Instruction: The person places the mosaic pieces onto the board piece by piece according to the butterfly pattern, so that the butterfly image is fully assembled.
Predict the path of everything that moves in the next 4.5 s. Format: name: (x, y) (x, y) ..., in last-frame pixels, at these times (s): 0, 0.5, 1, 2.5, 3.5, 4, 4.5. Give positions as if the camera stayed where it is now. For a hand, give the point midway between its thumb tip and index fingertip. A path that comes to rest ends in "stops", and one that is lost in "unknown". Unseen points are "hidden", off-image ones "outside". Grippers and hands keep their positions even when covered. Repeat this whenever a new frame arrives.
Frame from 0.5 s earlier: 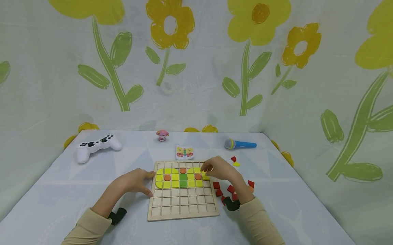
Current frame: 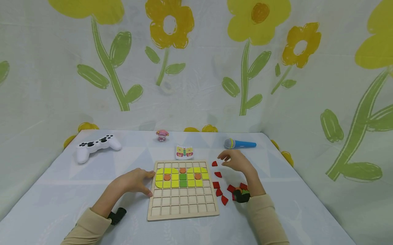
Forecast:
yellow quarter-circle tile: (236, 164) (235, 164) (237, 166) (232, 169) (206, 182) stops
right hand: (220, 163) (232, 165) (234, 169) (230, 171) (205, 182) stops

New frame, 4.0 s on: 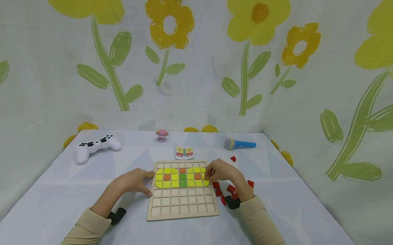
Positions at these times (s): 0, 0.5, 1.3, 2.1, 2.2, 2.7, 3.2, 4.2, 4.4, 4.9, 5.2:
red quarter-circle tile: (218, 193) (218, 193) (218, 193) (218, 193) (218, 193) (220, 192) (221, 192) (189, 188) (178, 190) (163, 191) (158, 192)
right hand: (206, 182) (205, 183) (215, 194) (217, 195) (217, 195) (218, 195) (219, 195) (186, 190) (176, 190) (160, 191) (157, 191)

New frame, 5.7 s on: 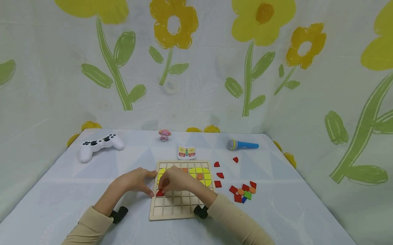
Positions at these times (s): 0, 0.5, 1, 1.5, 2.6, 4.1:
red square tile: (218, 184) (218, 184) (218, 184) (218, 184) (219, 187) (170, 192)
right hand: (159, 193) (167, 193) (194, 191) (218, 189) (218, 187) (168, 190)

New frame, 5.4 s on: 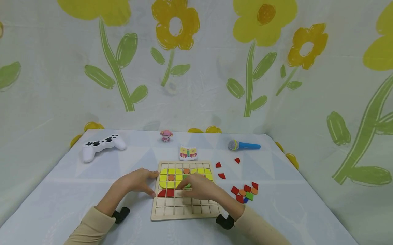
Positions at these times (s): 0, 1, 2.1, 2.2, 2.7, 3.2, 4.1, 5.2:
red square tile: (235, 191) (235, 191) (233, 190) (232, 188) (216, 184) (192, 189) (179, 192) (179, 192)
right hand: (177, 194) (229, 193) (231, 191) (230, 188) (214, 184) (192, 187) (178, 191) (207, 189)

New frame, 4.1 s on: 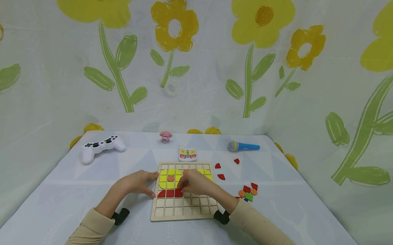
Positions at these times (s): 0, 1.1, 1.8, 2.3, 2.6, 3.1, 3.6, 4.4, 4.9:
green square tile: (249, 197) (249, 197) (249, 197) (248, 196) (248, 195) (249, 197) (237, 191) (195, 193) (187, 193)
right hand: (178, 192) (206, 190) (238, 194) (247, 199) (248, 199) (247, 198) (235, 190) (194, 192) (187, 192)

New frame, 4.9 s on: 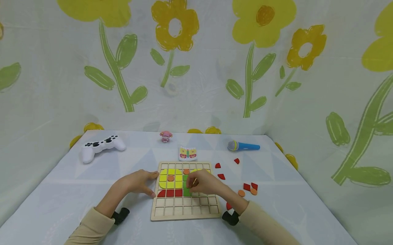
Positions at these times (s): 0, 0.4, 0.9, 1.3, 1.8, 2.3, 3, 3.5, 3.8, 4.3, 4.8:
red square tile: (247, 186) (247, 186) (247, 186) (247, 186) (246, 186) (246, 186) (245, 187) (229, 183) (215, 184) (197, 190) (195, 192)
right hand: (187, 192) (187, 193) (190, 192) (209, 188) (235, 188) (245, 187) (244, 187) (228, 182) (214, 183) (196, 189) (195, 191)

